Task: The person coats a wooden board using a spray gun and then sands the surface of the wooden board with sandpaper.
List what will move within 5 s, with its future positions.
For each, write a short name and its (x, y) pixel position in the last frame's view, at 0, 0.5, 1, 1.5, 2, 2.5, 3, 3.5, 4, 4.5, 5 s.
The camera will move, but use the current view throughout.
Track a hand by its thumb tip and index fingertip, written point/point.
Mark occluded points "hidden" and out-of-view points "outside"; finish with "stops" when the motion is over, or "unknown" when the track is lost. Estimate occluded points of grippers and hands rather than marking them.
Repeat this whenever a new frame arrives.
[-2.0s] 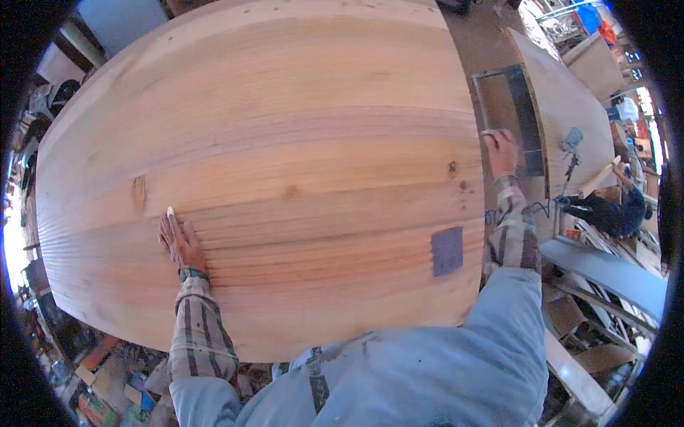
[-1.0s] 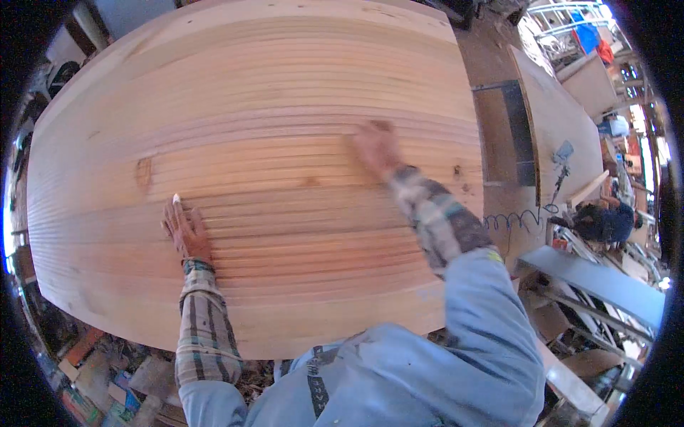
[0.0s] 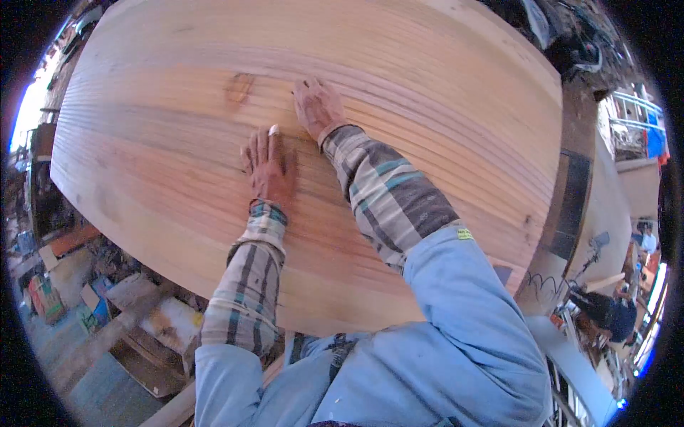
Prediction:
small folded dark sandpaper: (296, 91) (435, 145) (447, 144) (431, 137) (253, 75) (548, 209) (387, 108) (490, 152) (298, 76) (261, 71) (397, 105)
left hand: (291, 152)/(273, 129) (289, 154)/(271, 130) (291, 153)/(274, 130) (292, 154)/(274, 131) (293, 155)/(273, 128) (290, 149)/(273, 125) (286, 151)/(270, 127) (290, 152)/(270, 128) (289, 152)/(265, 126) (162, 100)/(147, 93) (161, 100)/(147, 91)
right hand: (299, 97)/(300, 92) (435, 150)/(434, 144) (439, 146)/(441, 138) (422, 139)/(426, 131) (264, 84)/(264, 77) (539, 216)/(540, 212) (388, 113)/(389, 105) (486, 159)/(486, 150) (311, 87)/(315, 80) (261, 77)/(267, 74) (380, 111)/(385, 106)

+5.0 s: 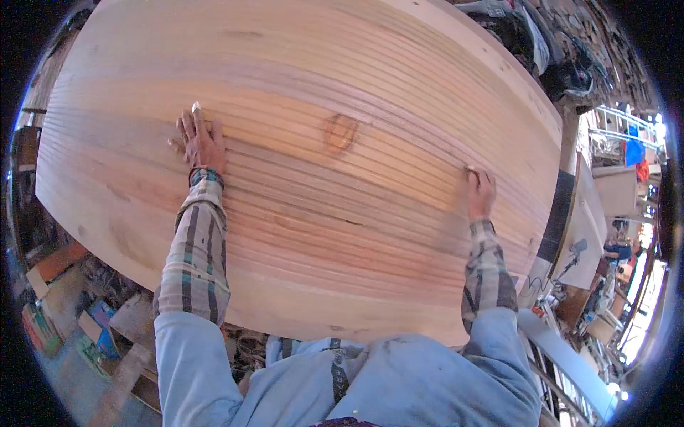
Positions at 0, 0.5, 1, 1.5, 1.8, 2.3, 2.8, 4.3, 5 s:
small folded dark sandpaper: (471, 169) (304, 105) (213, 79) (373, 126) (165, 72) (385, 129) (174, 75) (221, 97) (154, 86)
left hand: (215, 120)/(194, 105) (217, 120)/(195, 103) (212, 123)/(189, 108) (147, 128)/(127, 121) stops
right hand: (458, 171)/(460, 166) (315, 108)/(315, 100) (221, 86)/(223, 78) (371, 128)/(374, 121) (172, 76)/(175, 67) (377, 127)/(383, 123) (176, 78)/(180, 70) (228, 103)/(236, 94) (158, 90)/(163, 82)

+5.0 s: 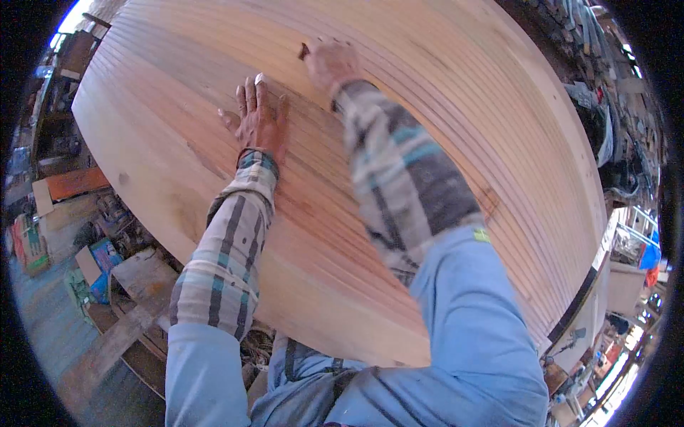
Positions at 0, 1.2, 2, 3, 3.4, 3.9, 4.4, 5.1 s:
small folded dark sandpaper: (305, 51) (410, 120) (366, 90) (233, 29) (382, 114) (197, 15) (425, 152) (369, 108)
right hand: (311, 59)/(318, 53) (401, 122)/(404, 116) (363, 94)/(365, 89) (233, 32)/(236, 27) (379, 118)/(385, 115) (199, 18)/(201, 16) (420, 148)/(424, 148) (357, 108)/(364, 106)

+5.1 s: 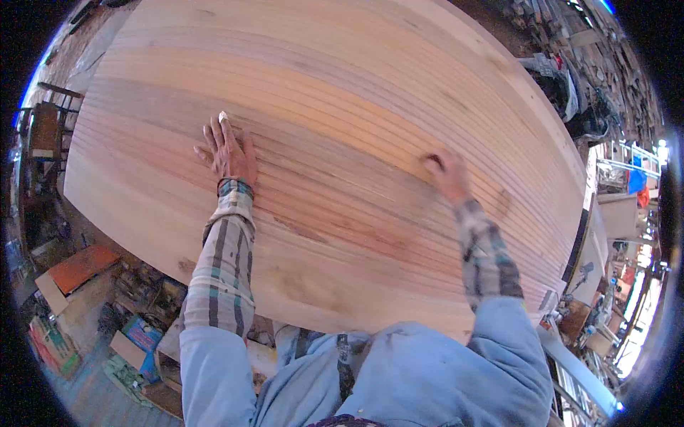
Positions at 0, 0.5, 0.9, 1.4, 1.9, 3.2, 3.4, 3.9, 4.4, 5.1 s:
small folded dark sandpaper: (432, 159) (221, 71) (320, 100) (330, 104) (151, 59) (496, 106) (415, 44) (518, 134) (469, 94) (470, 94)
left hand: (245, 132)/(221, 115) (245, 134)/(221, 116) (245, 131)/(216, 114) (247, 133)/(223, 115) (253, 145)/(243, 125) unknown
right hand: (425, 161)/(424, 156) (223, 74)/(228, 71) (318, 106)/(321, 103) (331, 110)/(332, 105) (153, 60)/(157, 55) (493, 107)/(492, 102) (416, 54)/(413, 50) (515, 133)/(513, 131) (468, 98)/(466, 93) (469, 96)/(467, 93)

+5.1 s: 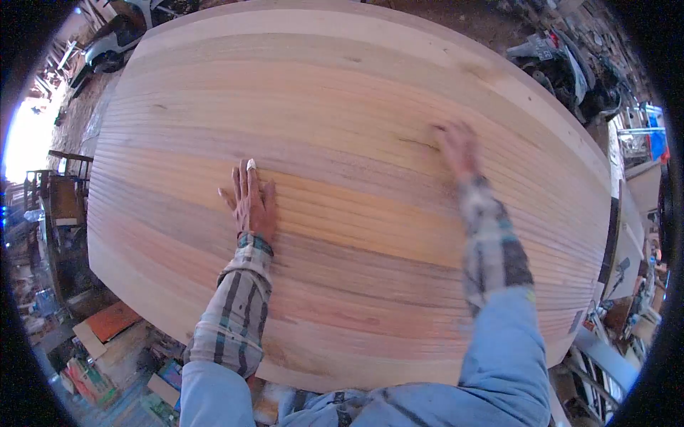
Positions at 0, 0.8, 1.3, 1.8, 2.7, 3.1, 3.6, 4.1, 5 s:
small folded dark sandpaper: (439, 128) (450, 114) (262, 70) (491, 132) (376, 68) (215, 55) (312, 52) (168, 60) (147, 65)
left hand: (270, 184)/(250, 163) (272, 184)/(251, 162) (271, 186)/(251, 163) (290, 186)/(265, 161) (157, 146)/(146, 129) (155, 144)/(147, 129) (153, 145)/(144, 130) (163, 142)/(166, 122) (175, 155)/(184, 144)
right hand: (438, 132)/(436, 126) (447, 118)/(446, 112) (275, 70)/(278, 69) (487, 134)/(488, 131) (366, 71)/(373, 70) (226, 55)/(227, 53) (309, 55)/(317, 50) (168, 60)/(170, 55) (145, 70)/(150, 65)

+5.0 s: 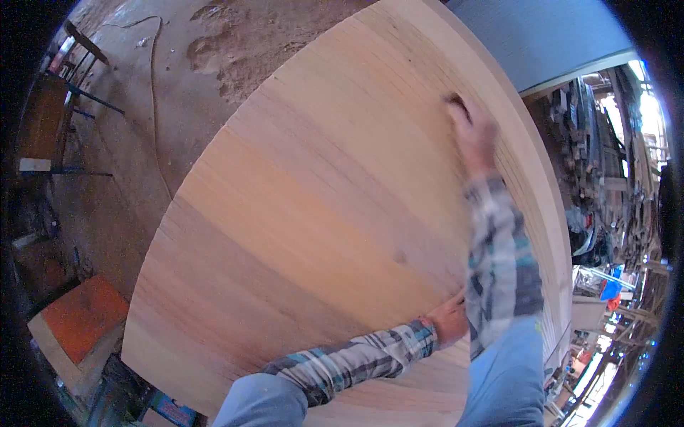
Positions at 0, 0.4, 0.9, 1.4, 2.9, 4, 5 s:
small folded dark sandpaper: (456, 101) (377, 28) (509, 167) (544, 247) (495, 335) (499, 302) (498, 314)
left hand: (464, 329)/(471, 316) (459, 335)/(467, 318) (459, 336)/(472, 320) (463, 337)/(473, 319) (299, 287)/(293, 263) (206, 276)/(175, 248) (210, 279)/(177, 250)
right hand: (453, 109)/(454, 102) (392, 40)/(390, 32) (505, 176)/(506, 173) (537, 240)/(537, 236) (494, 344)/(494, 339) (498, 305)/(499, 299) (495, 313)/(497, 309)

